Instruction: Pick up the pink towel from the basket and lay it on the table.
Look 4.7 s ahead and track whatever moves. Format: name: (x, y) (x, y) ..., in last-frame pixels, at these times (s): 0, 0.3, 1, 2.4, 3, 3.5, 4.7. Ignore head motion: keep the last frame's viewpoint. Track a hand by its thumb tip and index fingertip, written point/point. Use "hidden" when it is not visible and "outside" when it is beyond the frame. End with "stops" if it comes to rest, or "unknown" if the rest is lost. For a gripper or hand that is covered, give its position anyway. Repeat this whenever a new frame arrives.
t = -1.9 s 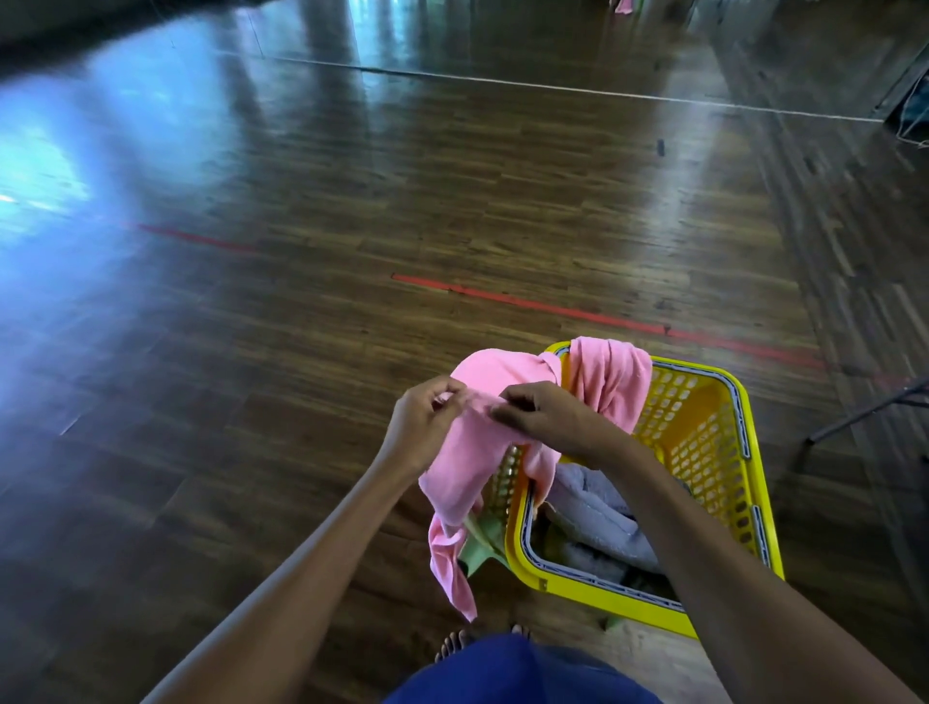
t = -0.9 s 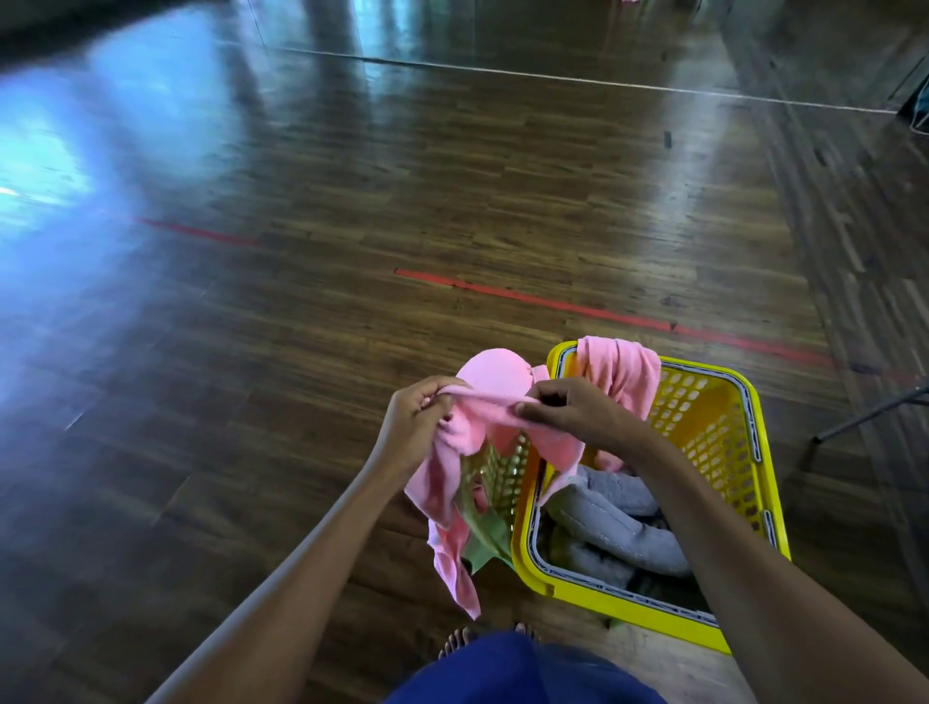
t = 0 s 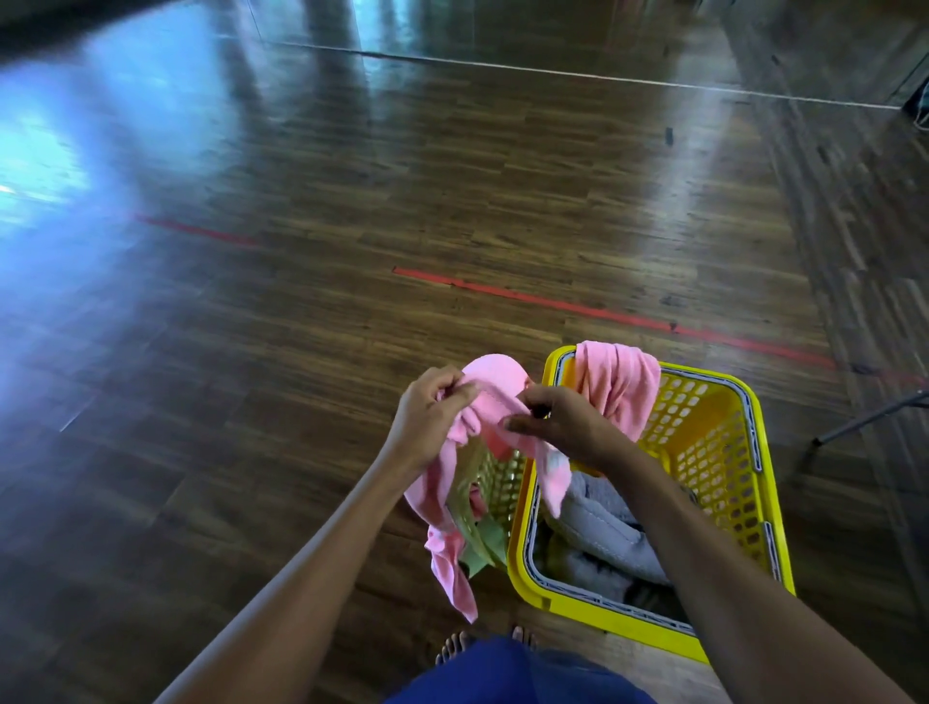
pink towel: (472, 418) (436, 409) (333, 444) outside outside outside outside
left hand: (473, 391)/(462, 406) (426, 370)/(408, 393) (208, 357)/(202, 397) outside outside outside outside
right hand: (502, 423)/(515, 427) (549, 403)/(542, 406) (417, 327)/(407, 333) outside outside outside outside

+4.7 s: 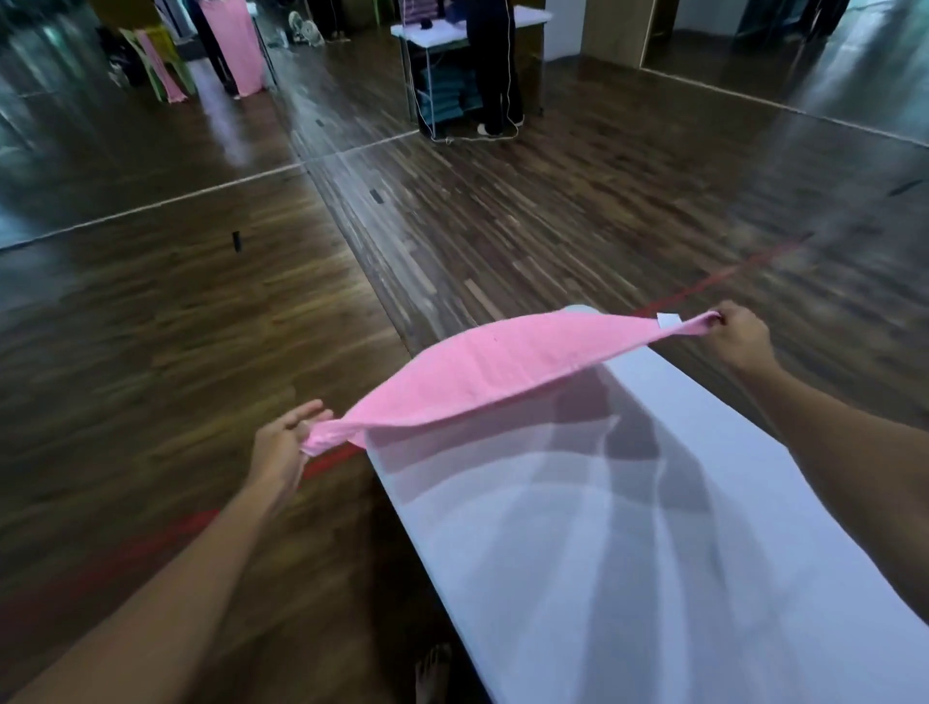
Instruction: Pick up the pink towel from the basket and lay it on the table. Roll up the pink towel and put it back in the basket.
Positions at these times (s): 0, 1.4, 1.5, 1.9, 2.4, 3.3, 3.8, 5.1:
pink towel: (501, 363) (570, 479) (575, 484) (685, 597) outside outside outside outside
left hand: (310, 436)/(319, 410) (526, 595)/(481, 559) (532, 600)/(483, 564) outside outside outside outside outside
right hand: (697, 324)/(705, 329) (679, 519)/(697, 481) (688, 526)/(703, 486) (866, 679)/(861, 611) outside outside outside outside

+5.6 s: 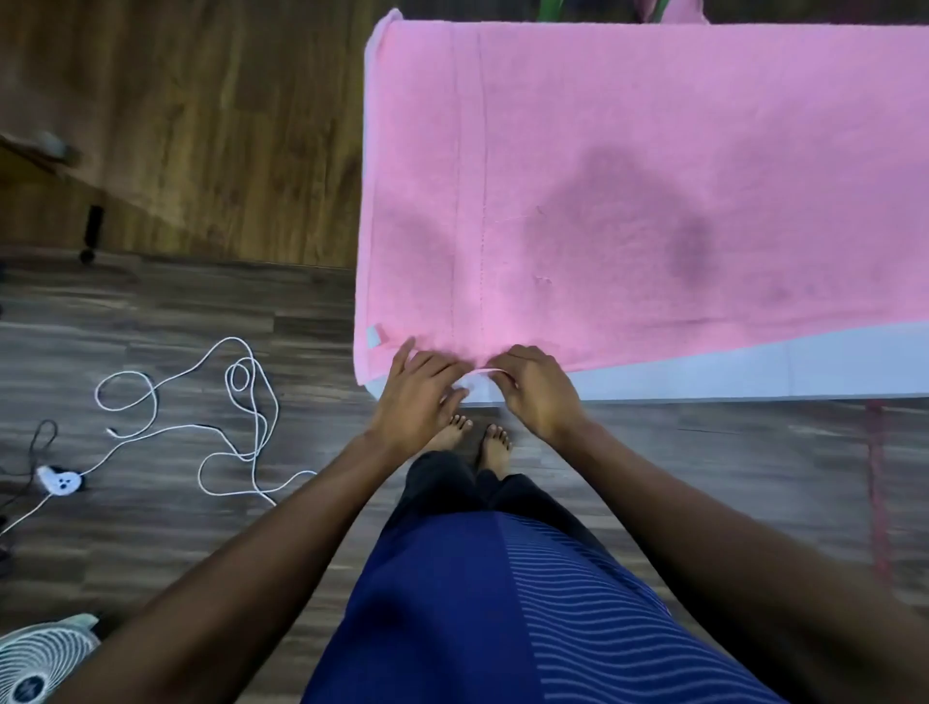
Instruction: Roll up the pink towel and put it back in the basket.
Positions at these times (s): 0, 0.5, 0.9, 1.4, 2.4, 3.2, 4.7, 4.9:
pink towel: (668, 189) (728, 198) (718, 201) (718, 201) (756, 193) (733, 205) (815, 240) (840, 240)
left hand: (462, 389)/(462, 375) (446, 397)/(445, 394) (451, 375)/(454, 370) (445, 361)/(449, 353) (435, 361)/(432, 363) (436, 370)/(436, 361) (749, 415)/(751, 407) (737, 425)/(746, 411)
right hand: (494, 372)/(486, 369) (629, 365)/(622, 345) (496, 371)/(493, 353) (542, 360)/(532, 347) (545, 351)/(536, 343) (611, 360)/(600, 358) (797, 415)/(782, 399) (846, 400)/(832, 380)

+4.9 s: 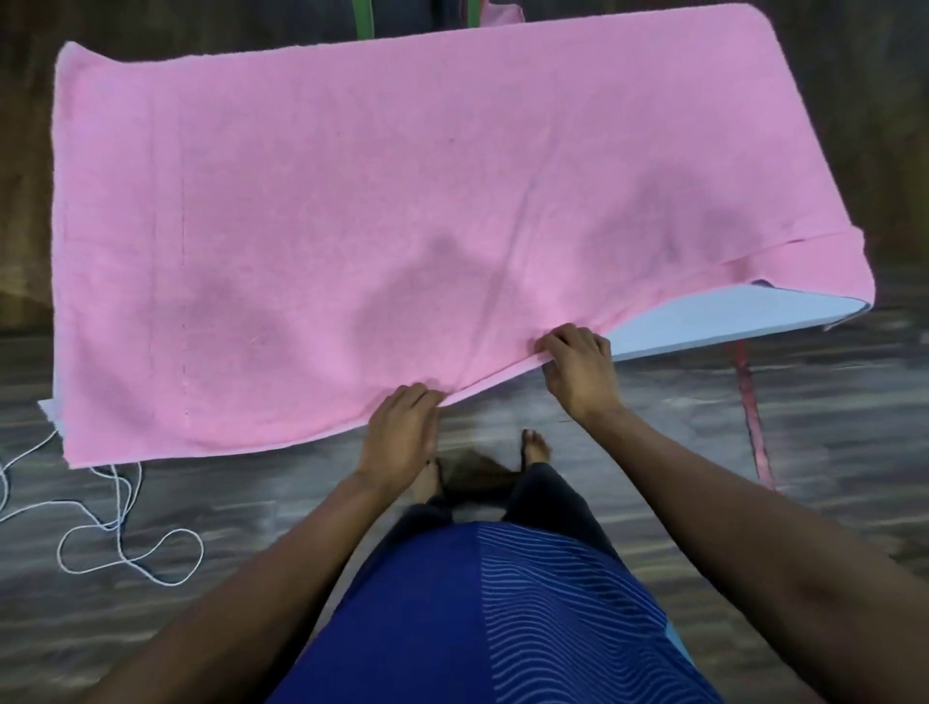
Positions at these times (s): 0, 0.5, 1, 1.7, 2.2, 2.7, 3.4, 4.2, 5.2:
pink towel: (450, 218) (558, 201) (599, 205) (601, 213) (559, 216) (382, 262) (263, 220) (260, 165) (231, 139)
left hand: (426, 412)/(442, 397) (573, 395)/(570, 353) (587, 387)/(596, 373) (580, 417)/(587, 404) (498, 403)/(500, 391) (118, 516)/(142, 493) outside (54, 191)/(84, 195) (41, 95)/(48, 97)
right hand: (554, 370)/(541, 353) (619, 365)/(598, 352) (724, 343)/(716, 315) (778, 376)/(766, 364) (609, 348)/(592, 348) (253, 427)/(236, 435) (91, 374)/(119, 363) (46, 389)/(88, 384) (33, 398)/(62, 384)

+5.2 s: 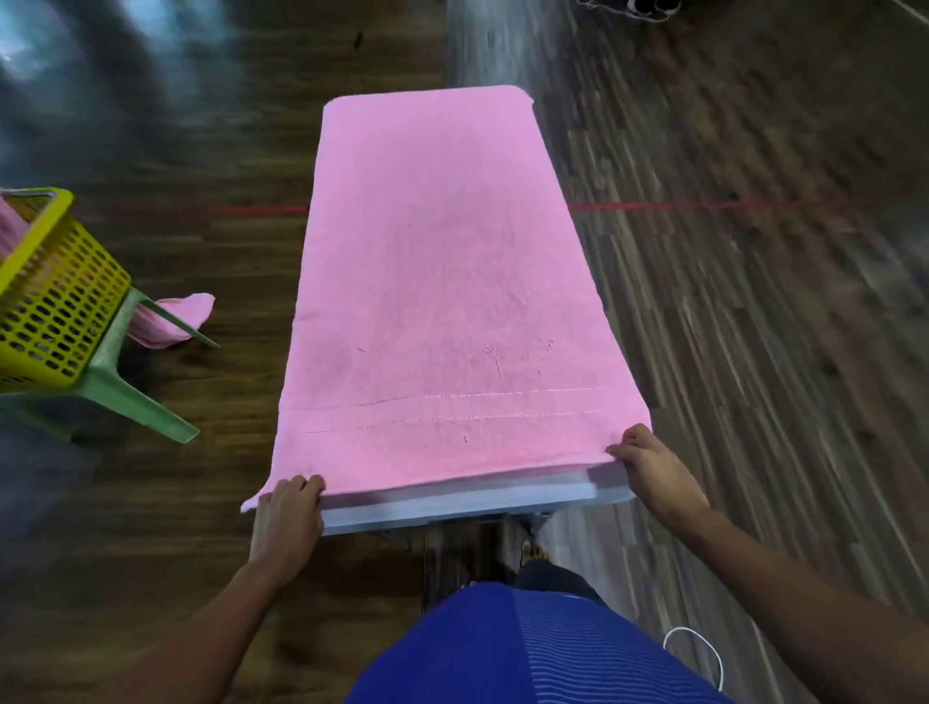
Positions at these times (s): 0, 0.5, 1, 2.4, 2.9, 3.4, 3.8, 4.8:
left hand: (311, 519)/(319, 506) (306, 516)/(316, 503) (324, 499)/(314, 491) (308, 509)/(314, 484) (302, 500)/(305, 475) (304, 501)/(308, 479) (301, 489)/(305, 479) (290, 462)/(293, 473)
right hand: (628, 467)/(611, 456) (639, 485)/(628, 480) (643, 472)/(643, 454) (621, 480)/(616, 463) (629, 459)/(631, 457) (631, 462)/(639, 456) (622, 453)/(622, 455) (623, 430)/(627, 441)

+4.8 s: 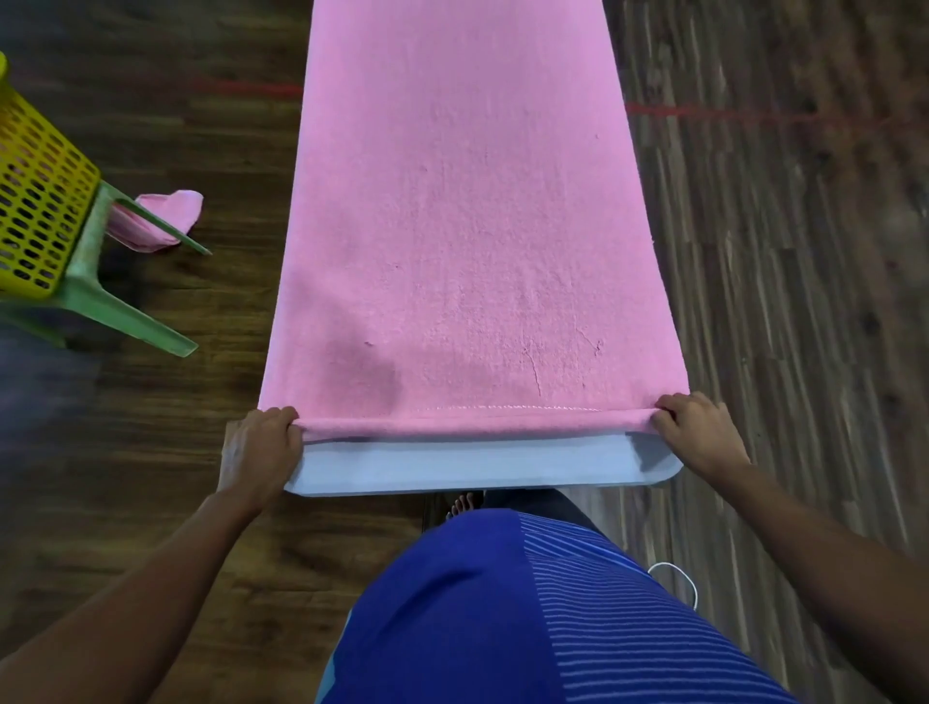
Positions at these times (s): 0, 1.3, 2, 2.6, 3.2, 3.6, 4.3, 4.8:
pink towel: (469, 218) (464, 214) (468, 211) (471, 205) (469, 200) (469, 200) (468, 192) (471, 207)
left hand: (285, 422)/(289, 433) (360, 433)/(366, 404) (352, 399)/(355, 388) (337, 401)/(337, 402) (330, 416)/(329, 381) (324, 375)/(322, 388) (346, 385)/(348, 384) (369, 417)/(374, 380)
right hand: (663, 413)/(664, 423) (570, 428)/(570, 409) (585, 400)/(585, 392) (608, 400)/(615, 391) (618, 405)/(620, 382) (624, 374)/(629, 378) (587, 383)/(589, 383) (576, 417)/(573, 383)

